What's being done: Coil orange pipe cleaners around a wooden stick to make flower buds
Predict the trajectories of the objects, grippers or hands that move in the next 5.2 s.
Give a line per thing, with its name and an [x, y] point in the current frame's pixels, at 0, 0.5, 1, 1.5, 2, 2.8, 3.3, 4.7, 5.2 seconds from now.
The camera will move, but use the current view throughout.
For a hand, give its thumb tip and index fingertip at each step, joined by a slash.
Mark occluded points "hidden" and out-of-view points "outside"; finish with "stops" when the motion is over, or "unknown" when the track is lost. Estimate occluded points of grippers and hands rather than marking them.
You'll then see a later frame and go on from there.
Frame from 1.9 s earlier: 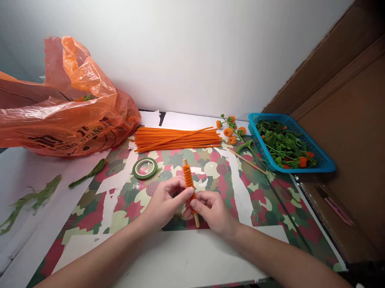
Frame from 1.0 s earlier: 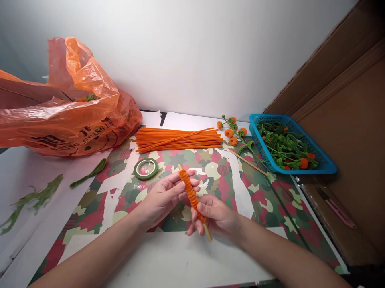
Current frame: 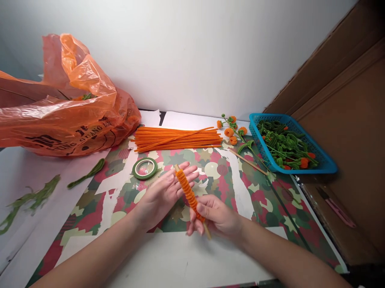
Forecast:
wooden stick wrapped in orange pipe cleaner: [192, 201] [193, 200] [191, 202] [189, 201] [191, 195] [196, 205] [195, 207] [198, 221] [198, 213]
left hand: [177, 173]/[188, 165] [176, 177]/[181, 167] [177, 178]/[174, 178] [179, 177]/[176, 178] [180, 175]/[177, 173] [188, 183]/[185, 182] [188, 182]/[186, 181] [189, 188]/[189, 186] [196, 194]/[199, 199]
right hand: [199, 204]/[192, 221] [205, 203]/[201, 223] [199, 206]/[193, 223] [189, 206]/[191, 220] [193, 201]/[194, 214] [193, 197]/[188, 210] [194, 198]/[187, 210] [196, 208]/[190, 221] [195, 209]/[191, 214]

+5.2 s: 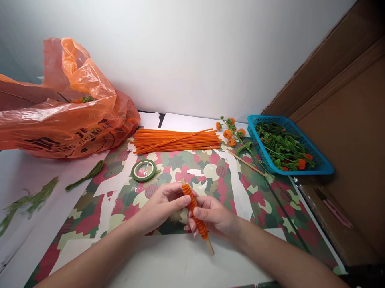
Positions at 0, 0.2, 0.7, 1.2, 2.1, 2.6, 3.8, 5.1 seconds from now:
wooden stick wrapped in orange pipe cleaner: [197, 215] [198, 215] [195, 225] [194, 231] [207, 188] [207, 187] [208, 187] [202, 183]
left hand: [195, 196]/[198, 201] [194, 196]/[197, 201] [196, 202]/[196, 212] [196, 209]/[196, 215] [196, 196]/[194, 207] [195, 194]/[193, 206] [197, 193]/[195, 209] [186, 189]/[185, 198]
right hand: [194, 211]/[190, 216] [196, 208]/[189, 213] [195, 218]/[186, 218] [194, 228]/[186, 231] [205, 189]/[202, 189] [204, 187]/[203, 184] [205, 189]/[209, 180] [210, 179]/[209, 176]

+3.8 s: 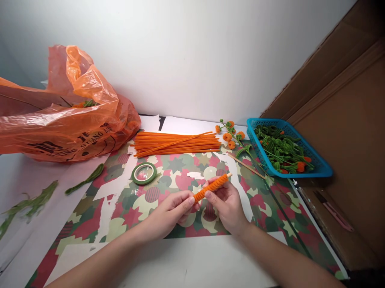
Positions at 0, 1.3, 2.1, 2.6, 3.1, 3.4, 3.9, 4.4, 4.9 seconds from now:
wooden stick wrapped in orange pipe cleaner: [208, 190] [202, 186] [200, 187] [205, 188] [207, 194] [209, 196] [194, 185] [194, 192] [190, 190]
left hand: [198, 197]/[196, 212] [187, 192]/[185, 201] [186, 195]/[189, 191] [185, 193]/[188, 192] [192, 194]/[186, 203] [191, 195]/[183, 206] [182, 190]/[184, 187] [184, 195]/[184, 199] [182, 193]/[185, 190]
right hand: [206, 192]/[209, 183] [210, 182]/[209, 179] [204, 190]/[202, 181] [204, 188]/[203, 185] [200, 196]/[201, 192] [199, 202]/[200, 196] [207, 182]/[204, 180] [199, 196]/[197, 191] [201, 187]/[197, 194]

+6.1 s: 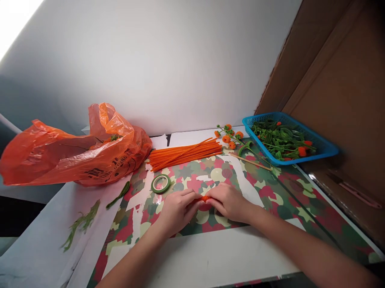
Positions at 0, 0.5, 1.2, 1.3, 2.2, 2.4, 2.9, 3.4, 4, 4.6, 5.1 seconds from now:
wooden stick wrapped in orange pipe cleaner: [204, 198] [202, 200] [203, 202] [203, 201] [206, 198] [207, 198] [207, 196] [207, 197] [207, 197] [207, 196] [211, 184]
bundle of orange pipe cleaners: [185, 154] [185, 154] [185, 154] [185, 154] [185, 154] [185, 154] [185, 153] [182, 153] [182, 142] [187, 150] [166, 117]
left hand: [201, 201]/[203, 202] [203, 200]/[203, 206] [205, 203]/[205, 206] [205, 202]/[204, 207] [180, 156]/[181, 157] [178, 155]/[179, 157] [187, 162]/[186, 144] [186, 156]/[188, 155] [188, 146]/[186, 145] [190, 150]/[191, 150] [179, 115]/[175, 121]
right hand: [208, 199]/[212, 207] [207, 201]/[209, 204] [210, 199]/[212, 205] [209, 200]/[211, 206] [211, 197]/[211, 197] [210, 198]/[211, 198] [211, 198]/[212, 197] [209, 198]/[211, 197] [209, 198]/[212, 196] [209, 199]/[212, 196] [212, 189]/[211, 183]

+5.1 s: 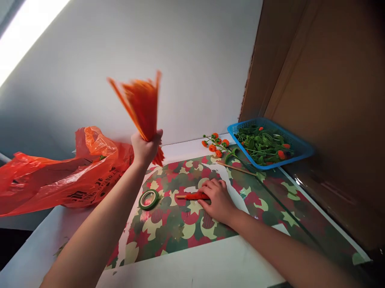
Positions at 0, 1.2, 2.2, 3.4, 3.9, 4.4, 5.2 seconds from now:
wooden stick wrapped in orange pipe cleaner: [197, 196] [189, 199] stops
bundle of orange pipe cleaners: [149, 134] [153, 151] [155, 150] [162, 157] [166, 165] [172, 167] [177, 169]
single orange pipe cleaner: hidden hidden hidden hidden [178, 172] [268, 134] [181, 160]
left hand: [159, 133]/[156, 138] [171, 150]/[169, 151] [172, 143]/[169, 145] [149, 135]/[152, 146] [166, 149]/[164, 158] [170, 151]/[168, 160] [166, 153]/[180, 155]
right hand: [199, 201]/[198, 195] [83, 89]/[130, 112] [105, 106]/[121, 114] [197, 177]/[196, 188] [203, 186]/[207, 198] [333, 157]/[339, 182] [201, 188]/[206, 199]

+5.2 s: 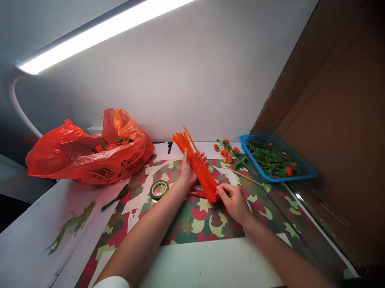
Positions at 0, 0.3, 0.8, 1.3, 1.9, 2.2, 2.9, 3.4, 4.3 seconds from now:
bundle of orange pipe cleaners: [196, 165] [195, 165] [194, 164] [194, 166] [196, 165] [196, 165] [191, 169] [186, 169] [190, 163]
left hand: [186, 148]/[197, 153] [192, 149]/[195, 154] [192, 148]/[194, 154] [192, 146]/[194, 156] [192, 140]/[195, 156] [197, 142]/[195, 156] [183, 141]/[181, 152] [162, 138]/[162, 151] [157, 141]/[156, 152]
right hand: [217, 187]/[219, 198] [217, 189]/[218, 201] [219, 187]/[219, 199] [226, 183]/[225, 188] [197, 185]/[201, 182] [198, 183]/[202, 179] [189, 186]/[196, 185] [198, 190]/[200, 187] [215, 172]/[214, 173]

